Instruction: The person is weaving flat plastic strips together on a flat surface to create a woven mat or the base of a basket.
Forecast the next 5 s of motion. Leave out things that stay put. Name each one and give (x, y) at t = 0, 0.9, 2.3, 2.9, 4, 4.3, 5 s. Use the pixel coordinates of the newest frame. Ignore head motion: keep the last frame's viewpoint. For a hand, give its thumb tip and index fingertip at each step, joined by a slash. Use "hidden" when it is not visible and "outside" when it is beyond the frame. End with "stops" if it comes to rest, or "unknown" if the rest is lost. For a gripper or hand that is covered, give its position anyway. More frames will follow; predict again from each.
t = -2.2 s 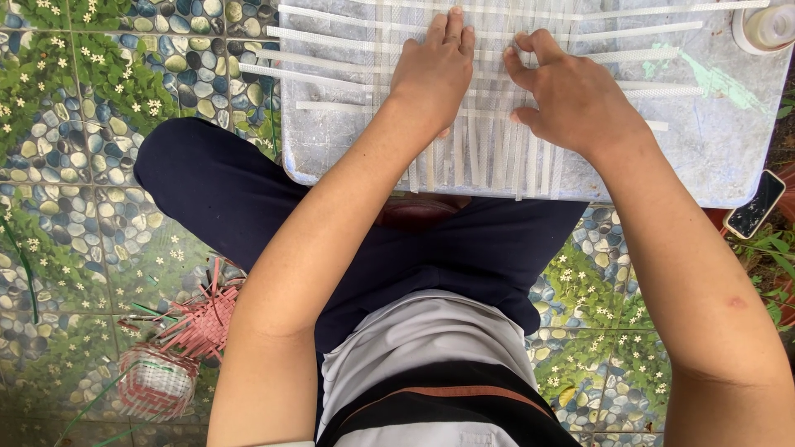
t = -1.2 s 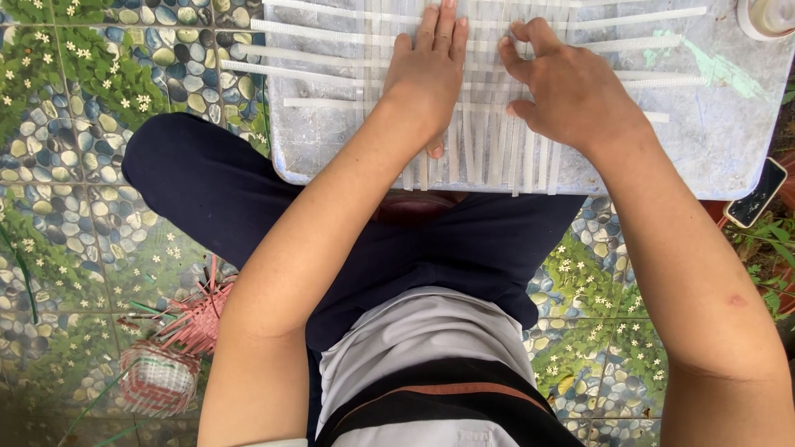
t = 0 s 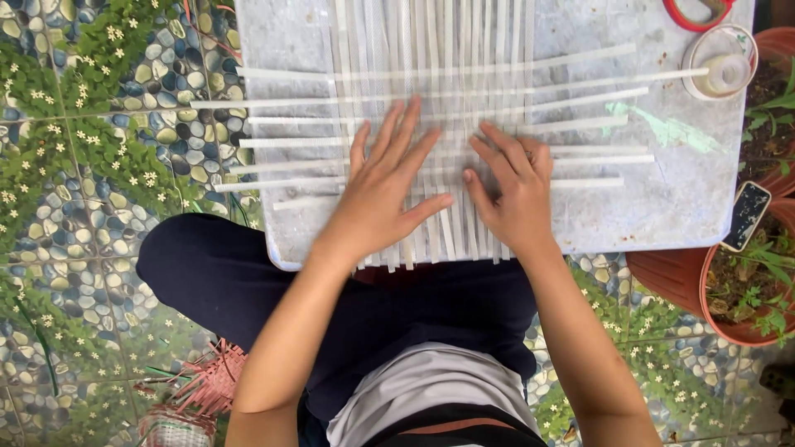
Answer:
left hand: (456, 198)/(440, 127) (462, 179)/(424, 106) (287, 204)/(278, 189) (351, 223)/(334, 201) (420, 284)/(419, 223) (419, 260)/(428, 210) (408, 259)/(420, 202)
right hand: (469, 172)/(471, 140) (466, 161)/(539, 107) (459, 171)/(491, 120) (501, 201)/(499, 186) (449, 271)/(459, 198) (446, 260)/(453, 200) (429, 267)/(426, 212)

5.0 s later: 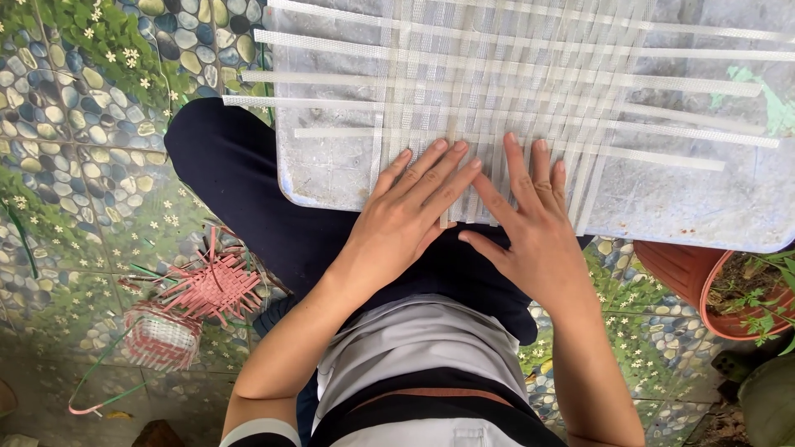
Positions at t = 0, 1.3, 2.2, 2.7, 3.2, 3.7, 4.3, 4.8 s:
left hand: (439, 224)/(473, 161) (450, 225)/(467, 176) (468, 206)/(456, 184) (479, 205)/(468, 183) (486, 133)/(478, 141) (488, 75)/(492, 74) (475, 87)/(485, 55) (469, 153)/(496, 73)
right hand: (460, 235)/(472, 171) (462, 213)/(476, 165) (454, 233)/(490, 157) (498, 149)/(505, 136) (489, 140)/(506, 141) (496, 137)/(507, 144) (483, 141)/(500, 150) (484, 141)/(498, 153)

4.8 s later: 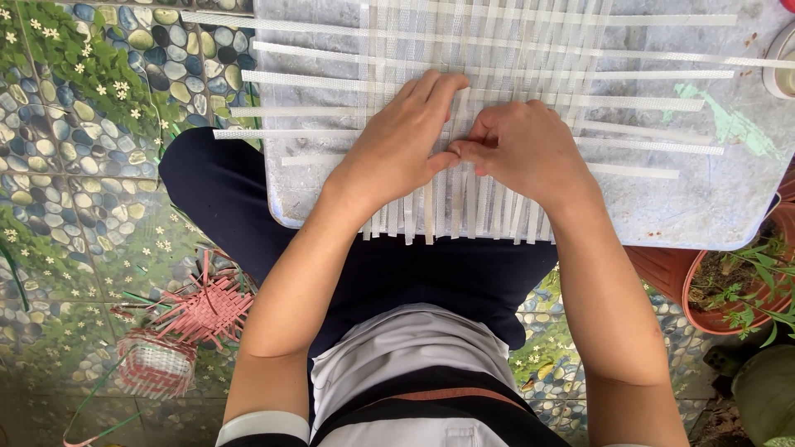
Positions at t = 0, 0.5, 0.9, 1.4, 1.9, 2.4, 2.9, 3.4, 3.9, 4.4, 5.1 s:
left hand: (446, 162)/(463, 88) (432, 142)/(458, 72) (439, 132)/(458, 61) (435, 173)/(450, 135) (425, 174)/(444, 160) (426, 175)/(446, 129) (455, 168)/(446, 123) (446, 180)/(447, 138) (446, 164)/(444, 138) (440, 186)/(447, 137) (431, 227)/(449, 139)
right hand: (459, 149)/(473, 159) (461, 148)/(476, 165) (466, 146)/(479, 152) (486, 146)/(474, 148) (488, 145)/(476, 147) (486, 144)/(475, 144) (485, 146)/(472, 143) (483, 146)/(471, 143) (484, 146)/(470, 145) (485, 145)/(470, 142) (452, 177)/(451, 176)

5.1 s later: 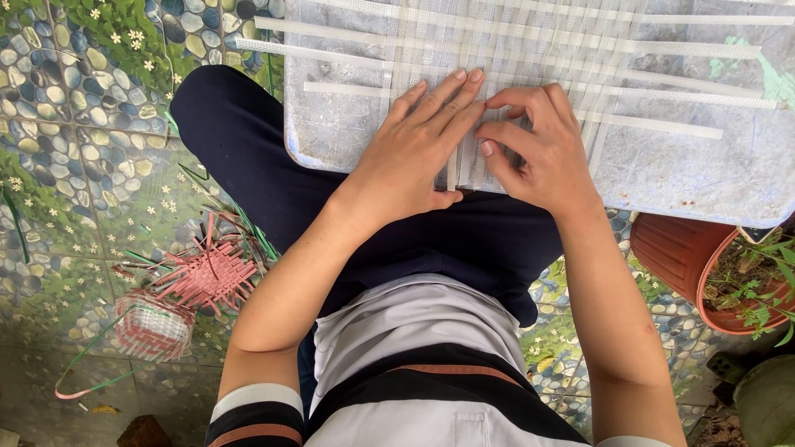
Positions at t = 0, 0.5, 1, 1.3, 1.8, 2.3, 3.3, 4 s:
woven mat of translucent white plastic strips: (509, 35) (517, 30) (513, 27) (520, 28) (522, 22) (522, 25) (522, 20) (505, 9)
left hand: (451, 197)/(480, 101) (451, 196)/(478, 103) (455, 205)/(481, 102) (462, 197)/(484, 93) (405, 64)/outside (412, 48)/outside (412, 45)/(397, 1) (384, 22)/outside
right hand: (481, 140)/(480, 139) (479, 140)/(479, 140) (522, 109)/(520, 85) (535, 90)/(559, 38) (700, 53)/(707, 21) (669, 55)/(683, 25) (642, 58)/(657, 31) (646, 54)/(636, 24)

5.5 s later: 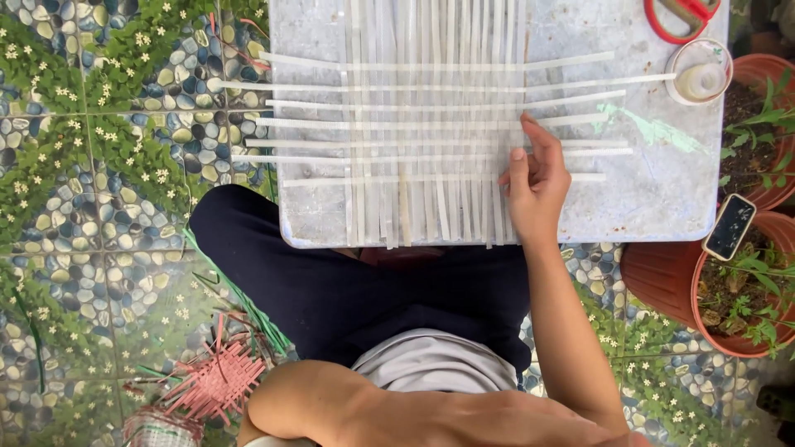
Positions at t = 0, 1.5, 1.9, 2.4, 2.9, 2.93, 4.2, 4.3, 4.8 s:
left hand: outside (453, 446)/(502, 444) (435, 203)/(443, 175) (429, 184)/(418, 145) (428, 182)/(416, 143) (429, 182)/(416, 143) (411, 177)/(402, 144) (412, 178)/(403, 147) (419, 181)/(410, 147)
right hand: (523, 146)/(523, 127) (513, 147)/(520, 126) (524, 144)/(520, 126) (524, 144)/(520, 127) (521, 142)/(514, 130) (521, 142)/(514, 130) (502, 147)/(494, 139) (502, 144)/(489, 143) (509, 148)/(497, 146)

